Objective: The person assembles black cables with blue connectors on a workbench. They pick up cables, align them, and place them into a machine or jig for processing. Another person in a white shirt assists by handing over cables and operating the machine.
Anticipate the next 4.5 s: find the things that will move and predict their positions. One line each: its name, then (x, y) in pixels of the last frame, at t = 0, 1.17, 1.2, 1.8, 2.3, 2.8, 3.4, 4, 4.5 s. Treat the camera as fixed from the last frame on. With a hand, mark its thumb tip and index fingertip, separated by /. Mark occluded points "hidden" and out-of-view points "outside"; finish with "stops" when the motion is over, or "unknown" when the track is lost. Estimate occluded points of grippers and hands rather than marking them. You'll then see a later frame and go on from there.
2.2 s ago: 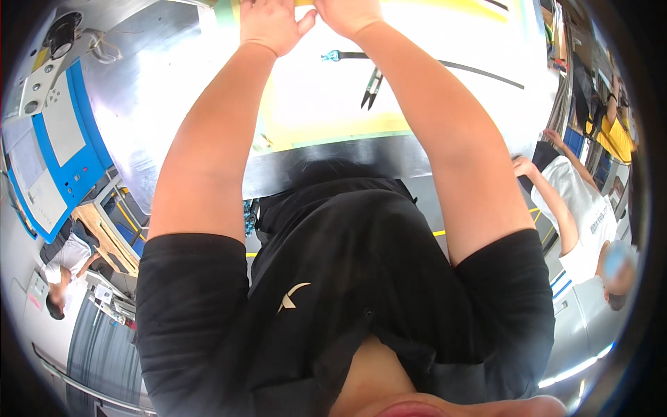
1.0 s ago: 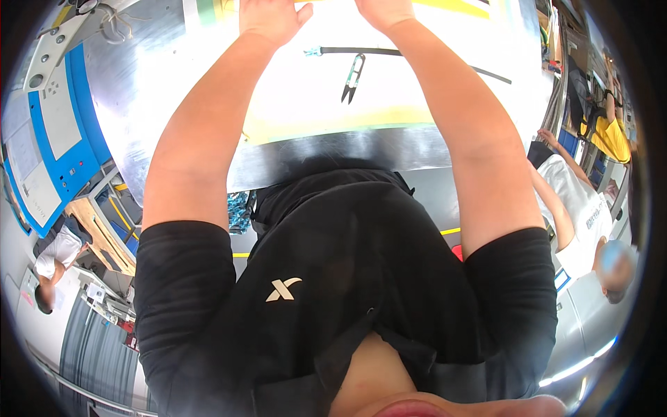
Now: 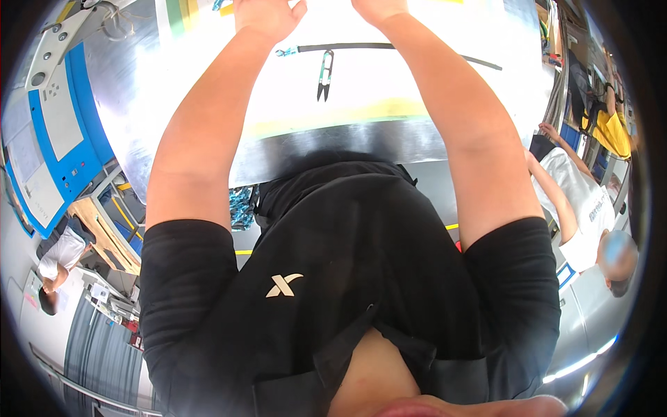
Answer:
left hand: (300, 2)/outside (314, 0)/outside (315, 1)/outside outside outside outside outside (308, 10)/outside (289, 15)/outside

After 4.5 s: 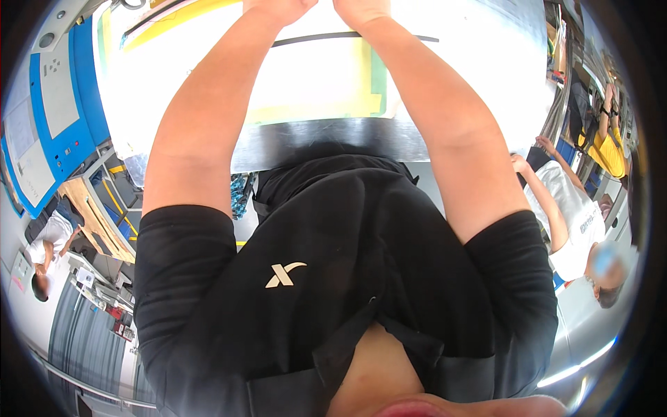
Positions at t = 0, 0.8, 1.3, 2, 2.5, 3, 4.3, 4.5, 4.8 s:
thread snips: (359, 63) (359, 63) (286, 50) hidden hidden hidden hidden (398, 3) (374, 40)
left hand: outside (227, 7)/outside stops
right hand: outside outside (297, 66)/(286, 57) outside outside outside outside (391, 2)/outside (371, 41)/(379, 40)

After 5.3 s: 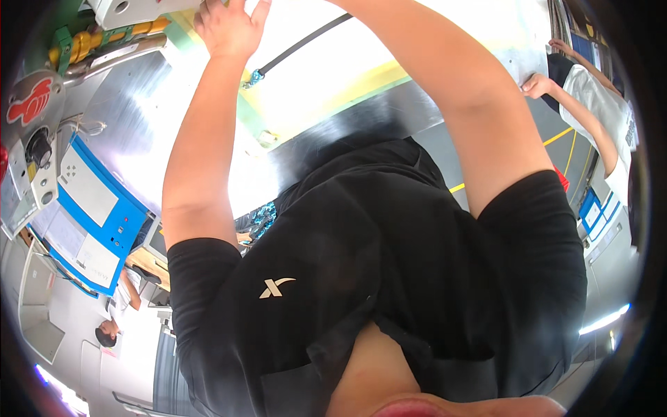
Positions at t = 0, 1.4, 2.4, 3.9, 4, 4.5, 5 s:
left hand: (260, 4)/outside (248, 10)/outside (247, 12)/outside (252, 12)/outside (254, 12)/outside (252, 14)/outside (258, 10)/outside

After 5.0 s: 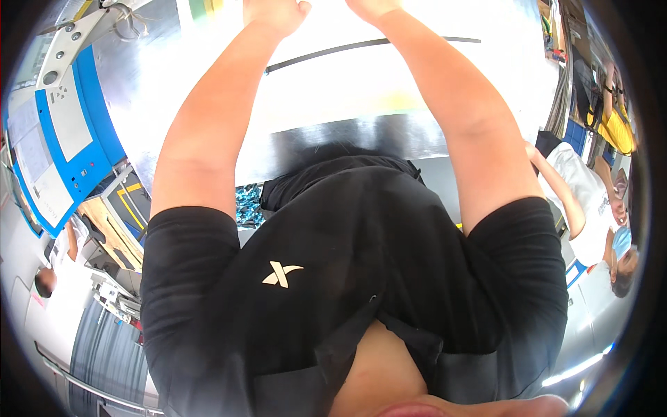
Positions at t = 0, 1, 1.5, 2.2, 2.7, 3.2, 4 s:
left hand: (303, 3)/outside (296, 5)/outside (286, 5)/outside (290, 2)/outside stops

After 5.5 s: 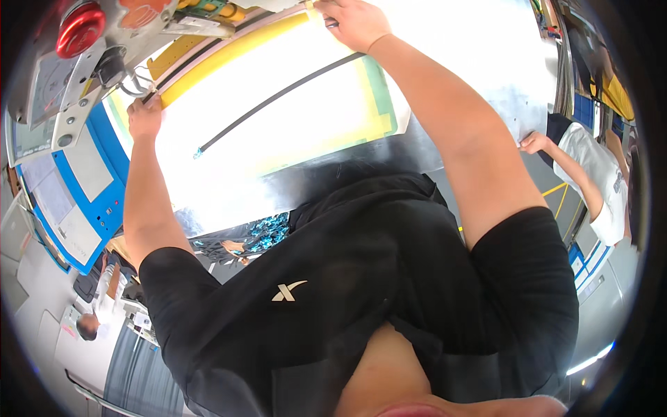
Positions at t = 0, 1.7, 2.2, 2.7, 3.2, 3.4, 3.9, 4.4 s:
thread snips: (330, 23) (300, 24) (358, 49) (415, 83) (360, 92) (342, 117) (309, 74) (318, 45)
black strip with blue patterned end: (224, 39) (252, 149) (264, 160) (322, 118) (344, 118) (373, 115) (440, 101) (440, 101)
black strip with blue patterned end: (287, 89) (287, 89) (287, 89) (288, 85) (286, 72) (302, 68) (369, 42) (387, 22)
left hand: (155, 99)/(137, 100) (217, 228)/(223, 241) (215, 200)/(216, 202) (217, 140)/(210, 134) (214, 137)/(212, 132) (228, 124)/(226, 112) (286, 92)/(283, 74) (292, 49)/(288, 49)
right hand: (329, 17)/(318, 5) (309, 30)/(300, 23) (330, 96)/(326, 87) (414, 93)/(413, 85) (361, 98)/(361, 92) (342, 120)/(341, 110) (311, 77)/(302, 68) (325, 42)/(318, 37)

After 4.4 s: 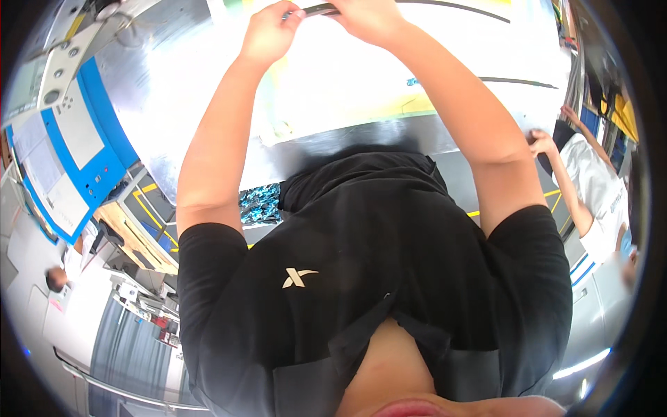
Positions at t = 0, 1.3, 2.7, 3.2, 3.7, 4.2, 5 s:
black strip with blue patterned end: (404, 1) hidden hidden outside outside hidden hidden
left hand: (301, 13)/(297, 13) outside outside outside outside outside (315, 3)/outside
right hand: (337, 10)/(330, 3) outside outside outside (515, 8)/outside outside outside

